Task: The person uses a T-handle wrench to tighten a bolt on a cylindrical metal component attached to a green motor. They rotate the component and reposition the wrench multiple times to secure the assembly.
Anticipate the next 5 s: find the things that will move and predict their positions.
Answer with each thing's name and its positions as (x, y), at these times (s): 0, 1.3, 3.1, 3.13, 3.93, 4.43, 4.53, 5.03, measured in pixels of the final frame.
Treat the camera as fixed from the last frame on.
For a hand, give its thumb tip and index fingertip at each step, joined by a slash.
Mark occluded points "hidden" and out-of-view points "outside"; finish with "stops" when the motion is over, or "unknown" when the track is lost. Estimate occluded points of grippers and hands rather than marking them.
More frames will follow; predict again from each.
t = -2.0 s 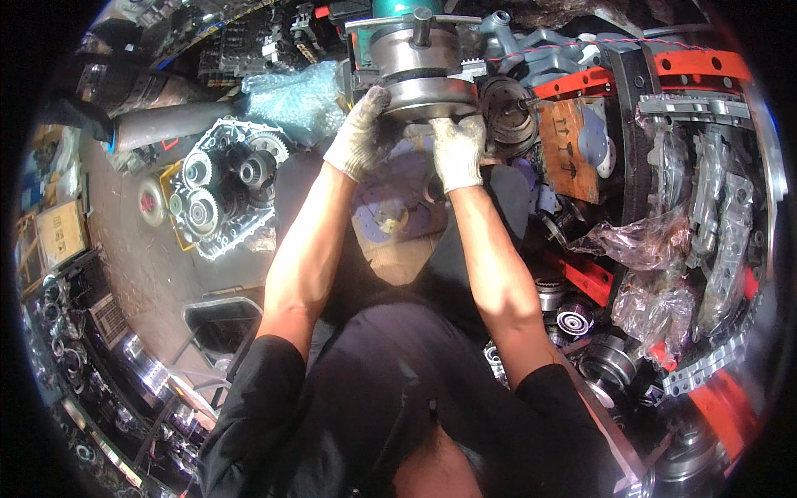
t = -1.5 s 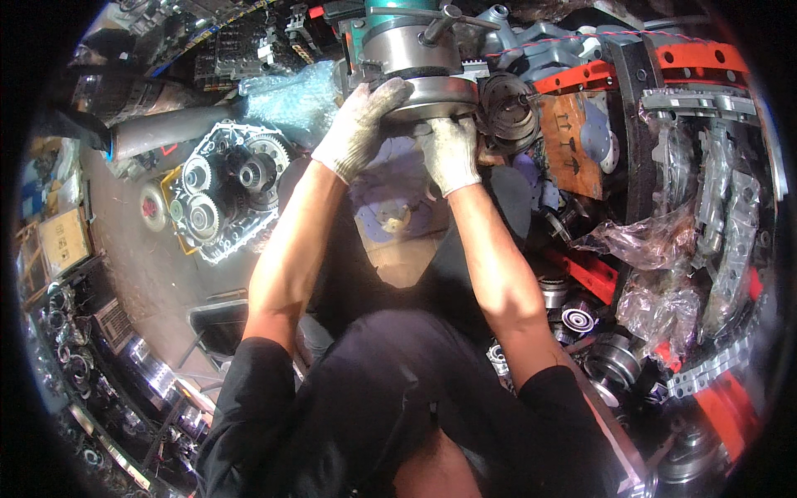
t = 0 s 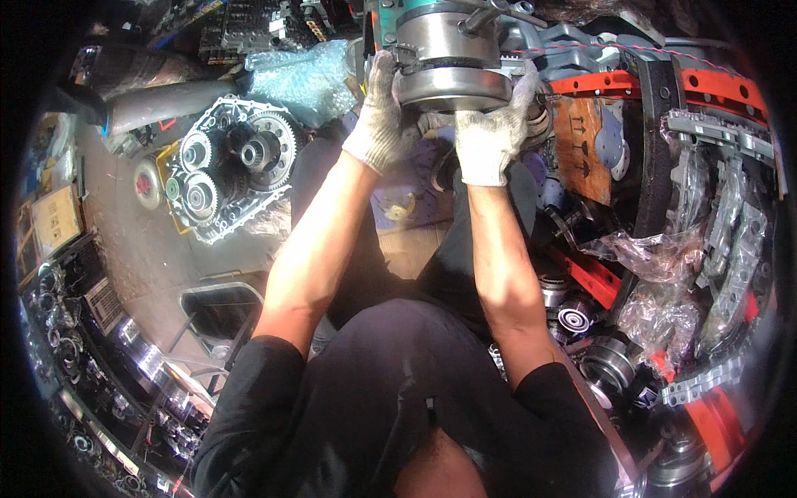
T-handle chuck wrench: (491, 9) (491, 9) (489, 5) (487, 5) (485, 7) (500, 22) (502, 26) (504, 33)
left hand: (365, 50)/(436, 60) (369, 45)/(439, 54) (383, 45)/(443, 48) stops
right hand: (453, 84)/(529, 63) (458, 110)/(525, 59) (501, 47)/outside (499, 48)/outside (540, 28)/outside (475, 23)/outside (474, 24)/(466, 6) (466, 22)/(443, 2)

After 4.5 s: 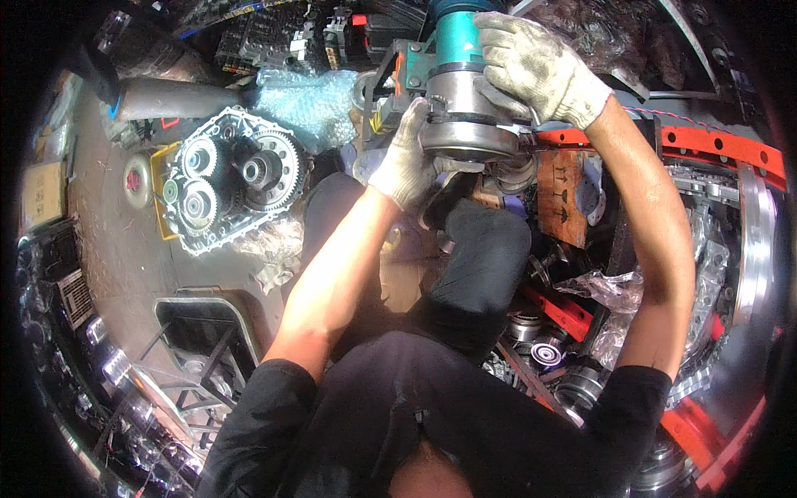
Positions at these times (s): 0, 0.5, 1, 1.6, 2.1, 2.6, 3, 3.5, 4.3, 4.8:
round steel pulley drum: (468, 139) (468, 140) (471, 140) (473, 139) (474, 141) (473, 140) (473, 141) (473, 141) (473, 150) (425, 241)
T-handle chuck wrench: (519, 92) (522, 100) (514, 80) (488, 61) (508, 83) (515, 80) (517, 81) (514, 81) (518, 74) hidden
left hand: (414, 92)/(461, 103) (412, 93)/(458, 102) (416, 93)/(461, 101) (421, 94)/(461, 100) (421, 94)/(462, 100) (420, 95)/(462, 99) (423, 94)/(465, 100) (426, 93)/(464, 99) (418, 111)/(458, 115) (403, 211)/(423, 199)
right hand: (495, 86)/(492, 69) (491, 84)/(477, 65) (519, 101)/(483, 39) (495, 82)/(486, 63) (531, 107)/(512, 101) (547, 115)/(516, 101) (514, 50)/(511, 31) (519, 105)/(492, 57) (524, 126)/(553, 107) (468, 243)/(472, 202)

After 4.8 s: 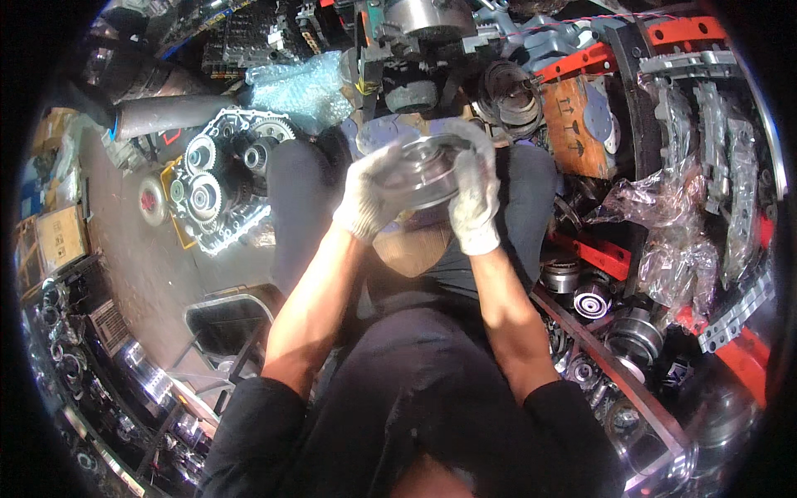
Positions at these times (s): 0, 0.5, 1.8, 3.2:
round steel pulley drum: (421, 172) (388, 226) (389, 234) (395, 234)
left hand: (392, 146)/(413, 134) (350, 219)/(367, 205) (352, 228)/(369, 205) (358, 225)/(375, 212)
right hand: (462, 157)/(461, 121) outside outside outside

